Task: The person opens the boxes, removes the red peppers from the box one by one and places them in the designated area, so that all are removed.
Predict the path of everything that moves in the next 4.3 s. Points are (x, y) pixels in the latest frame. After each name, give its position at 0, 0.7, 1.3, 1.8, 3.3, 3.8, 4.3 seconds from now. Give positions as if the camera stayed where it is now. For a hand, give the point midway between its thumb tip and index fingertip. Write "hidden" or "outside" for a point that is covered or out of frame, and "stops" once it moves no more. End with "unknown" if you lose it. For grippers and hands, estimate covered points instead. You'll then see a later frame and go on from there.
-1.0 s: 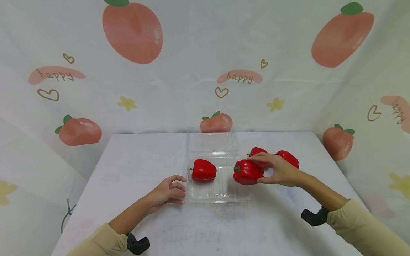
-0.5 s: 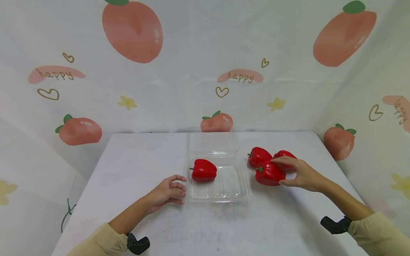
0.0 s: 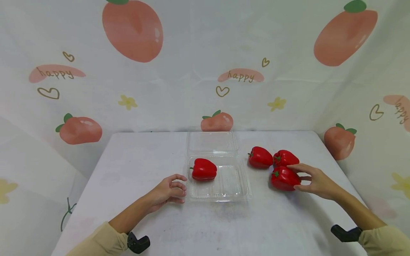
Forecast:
red bell pepper: (204, 169) (204, 169) (204, 169) (204, 169) (213, 166) (239, 164) (259, 166)
right hand: (290, 179) (290, 179) (256, 162) (222, 167) (211, 167) (239, 165) (262, 167)

